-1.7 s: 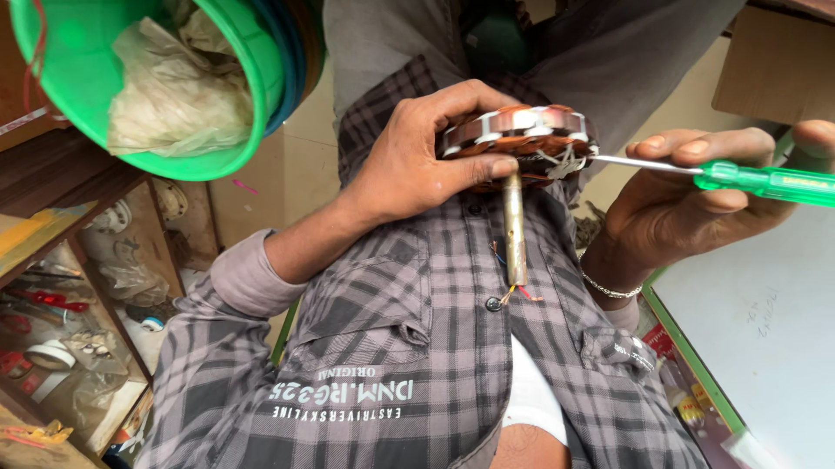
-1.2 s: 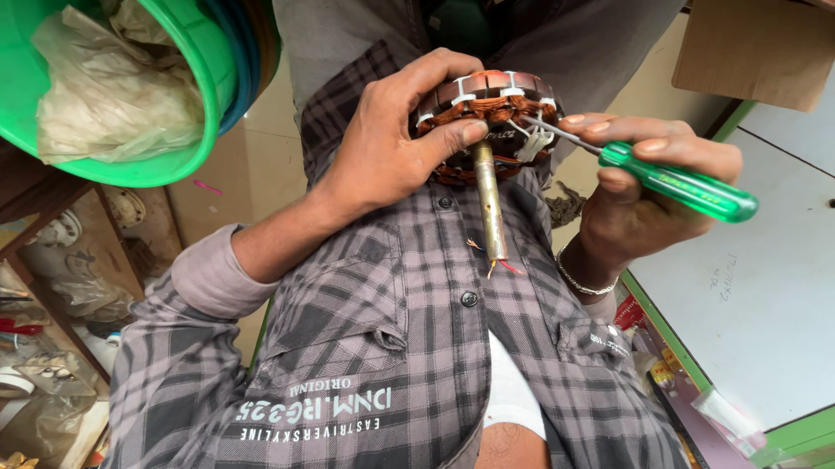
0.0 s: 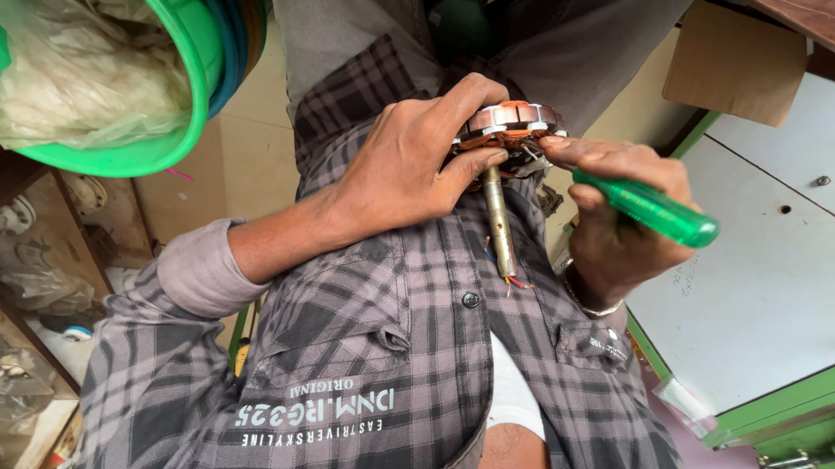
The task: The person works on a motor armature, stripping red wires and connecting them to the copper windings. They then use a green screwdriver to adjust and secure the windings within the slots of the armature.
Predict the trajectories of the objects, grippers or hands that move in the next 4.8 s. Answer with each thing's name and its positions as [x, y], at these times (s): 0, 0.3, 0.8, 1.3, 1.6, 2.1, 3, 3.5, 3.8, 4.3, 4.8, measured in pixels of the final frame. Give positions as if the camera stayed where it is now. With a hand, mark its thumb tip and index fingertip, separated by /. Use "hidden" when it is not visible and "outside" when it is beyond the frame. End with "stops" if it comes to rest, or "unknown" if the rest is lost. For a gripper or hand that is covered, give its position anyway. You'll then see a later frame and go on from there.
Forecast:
motor armature with copper windings and shaft: [502, 137] [509, 136] [502, 138] [531, 145] [533, 148] [515, 145] [505, 144] [508, 132] [492, 111] [486, 106] [492, 113]
green-handled screwdriver: [616, 193] [625, 207] [604, 219] [685, 230] [649, 225] [620, 210] [655, 268] [739, 207] [735, 196] [723, 189] [676, 210]
left hand: [499, 156]/[499, 107] [500, 159]/[502, 105] [503, 157]/[503, 102] [539, 151]/[522, 123] [542, 155]/[521, 129] [513, 172]/[511, 121] [492, 178]/[497, 122] [471, 160]/[481, 117] [465, 141]/[462, 98] [459, 133]/[447, 87] [462, 142]/[466, 79]
right hand: [579, 181]/[601, 150] [583, 204]/[610, 164] [584, 211]/[603, 177] [669, 237]/[729, 211] [624, 225]/[675, 207] [584, 207]/[604, 173] [640, 272]/[657, 230] [752, 254]/[758, 213] [751, 231]/[737, 192] [746, 218]/[722, 181] [674, 218]/[700, 180]

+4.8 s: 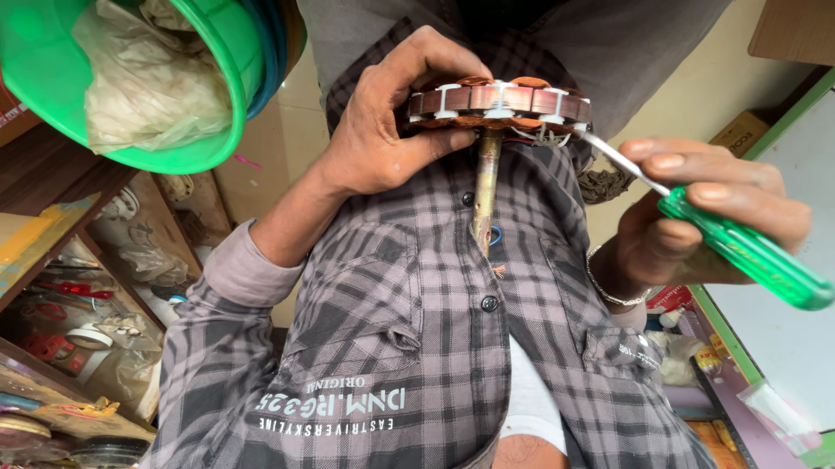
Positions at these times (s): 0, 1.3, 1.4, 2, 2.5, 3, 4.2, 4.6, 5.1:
motor armature with copper windings and shaft: [498, 109] [480, 98] [477, 98] [466, 97] [473, 101] [476, 109] [454, 87] [471, 100] [472, 99]
green-handled screwdriver: [702, 219] [619, 196] [612, 181] [648, 162] [624, 181] [577, 193] [517, 155] [646, 176] [698, 156]
left hand: [469, 141]/[467, 77] [461, 134]/[471, 72] [460, 134]/[468, 73] [438, 129]/[441, 74] [455, 137]/[456, 83] [463, 142]/[464, 88] [451, 110]/[444, 63] [473, 134]/[470, 84] [477, 132]/[473, 81]
right hand: [697, 229]/[736, 183] [605, 195]/[626, 173] [603, 190]/[622, 160] [645, 178]/[663, 128] [605, 200]/[628, 153] [560, 213]/[578, 166] [501, 165]/[516, 137] [631, 193]/[677, 153] [704, 179]/[734, 131]

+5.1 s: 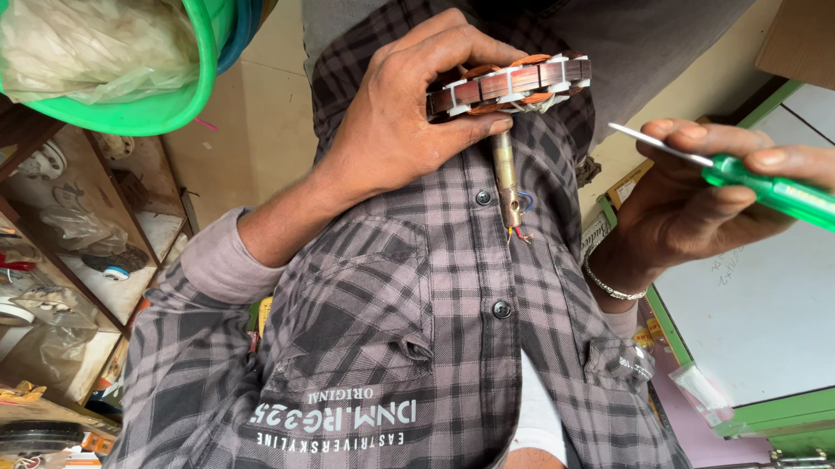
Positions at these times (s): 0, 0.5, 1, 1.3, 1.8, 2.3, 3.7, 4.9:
motor armature with copper windings and shaft: [508, 89] [512, 75] [512, 71] [509, 68] [506, 82] [474, 55] [504, 109] [516, 153]
green-handled screwdriver: [733, 173] [632, 162] [606, 156] [570, 159] [720, 162] [694, 163] [713, 153] [683, 150]
left hand: [506, 125]/[514, 69] [517, 106]/[511, 53] [516, 100]/[503, 49] [509, 96]/[495, 50] [495, 124]/[492, 64] [430, 81]/[437, 16] [482, 43]/[528, 12] [539, 71]/[562, 67]
right hand: [741, 197]/[770, 153] [611, 178]/[665, 140] [577, 162]/[633, 134] [528, 150]/[580, 125] [699, 177]/[786, 136] [682, 182]/[785, 132] [703, 178]/[782, 124] [693, 183]/[739, 122]

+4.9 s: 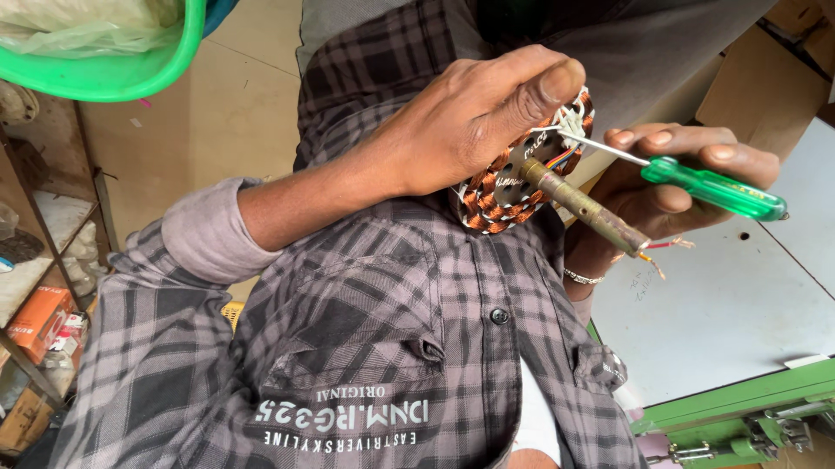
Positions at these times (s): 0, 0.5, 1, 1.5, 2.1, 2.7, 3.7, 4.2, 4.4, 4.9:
motor armature with copper windings and shaft: [524, 163] [511, 145] [514, 140] [521, 112] [534, 105] [539, 125] [579, 103] [552, 117] [539, 113] [536, 128]
green-handled screwdriver: [672, 173] [656, 184] [654, 169] [777, 114] [745, 134] [747, 131] [768, 177] [745, 175] [717, 209] [699, 220]
left hand: [563, 86]/[569, 88] [500, 27]/[558, 73] [503, 15]/[548, 69] [479, 14]/[534, 26] [503, 30]/[538, 47] [544, 88]/[574, 49] [527, 105]/[561, 14] [515, 139]/[520, 37] [508, 131]/[518, 12] [491, 161]/[542, 58]
right hand: [682, 202]/[719, 152] [646, 206]/[696, 161] [636, 184]/[688, 142] [804, 151]/[792, 109] [782, 165]/[772, 125] [784, 158]/[761, 118] [807, 213]/[799, 158] [750, 205]/[756, 153] [699, 238]/[730, 179] [692, 234]/[710, 200]

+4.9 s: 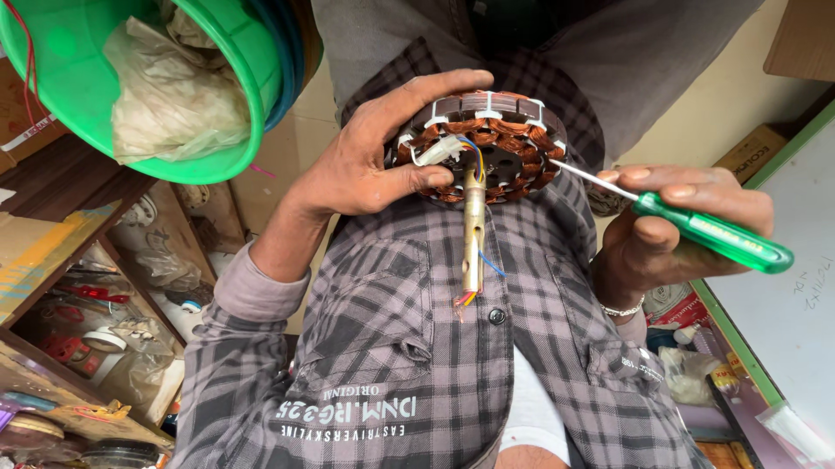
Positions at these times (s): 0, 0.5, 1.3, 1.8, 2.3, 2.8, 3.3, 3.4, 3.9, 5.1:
motor armature with copper windings and shaft: [479, 149] [483, 162] [494, 164] [493, 165] [483, 158] [483, 163] [481, 171] [479, 171] [471, 176] [481, 167]
green-handled screwdriver: [669, 212] [654, 217] [654, 241] [656, 219] [610, 237] [633, 215] [627, 238] [614, 240] [605, 229] [610, 227]
left hand: [446, 185]/[465, 88] [453, 201]/[476, 110] [452, 195]/[493, 109] [454, 194]/[490, 111] [465, 196]/[485, 111] [465, 193]/[496, 105] [458, 198]/[492, 115] [457, 199]/[490, 116] [457, 205]/[483, 120] [454, 193]/[494, 113]
right hand: [653, 231]/[690, 187] [635, 228]/[669, 193] [662, 266]/[675, 222] [647, 237]/[658, 184] [586, 250]/[610, 202] [625, 220]/[630, 179] [626, 262]/[642, 209] [609, 261]/[628, 210] [584, 251]/[605, 195] [569, 243]/[605, 187]

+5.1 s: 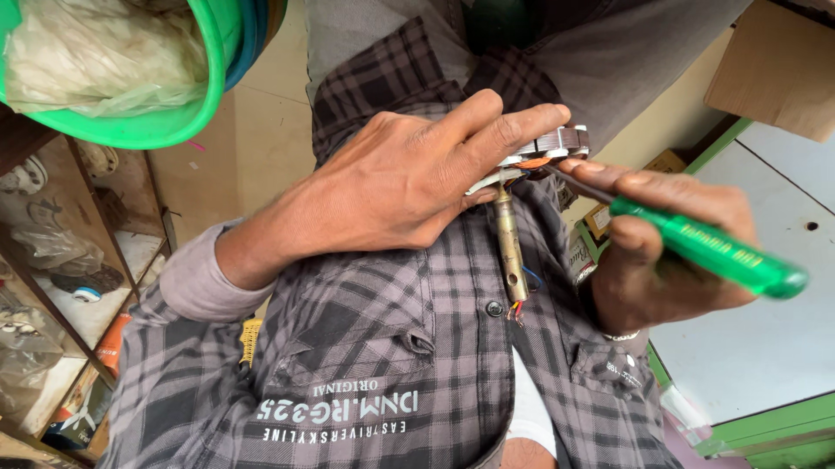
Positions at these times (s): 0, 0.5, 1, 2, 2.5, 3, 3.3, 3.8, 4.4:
motor armature with copper windings and shaft: [519, 156] [511, 162] [515, 165] [526, 164] [537, 168] [495, 159] [513, 163] [518, 139] [525, 144]
green-handled screwdriver: [659, 223] [632, 235] [614, 267] [708, 245] [738, 194] [721, 187] [748, 229] [759, 181] [694, 198]
left hand: [478, 181]/[552, 100] [467, 179]/[546, 105] [486, 180]/[561, 110] [472, 176]/[558, 110] [480, 181]/[569, 117] [478, 198]/[530, 117] [486, 195]/[565, 120] [497, 146]/[544, 51] [507, 81]/[551, 34]
right hand: [625, 235]/[646, 186] [616, 250]/[625, 204] [598, 287]/[617, 237] [732, 277]/[724, 236] [780, 220]/[748, 184] [760, 207]/[731, 180] [790, 252]/[768, 215] [789, 192]/[765, 174] [722, 200]/[715, 166]

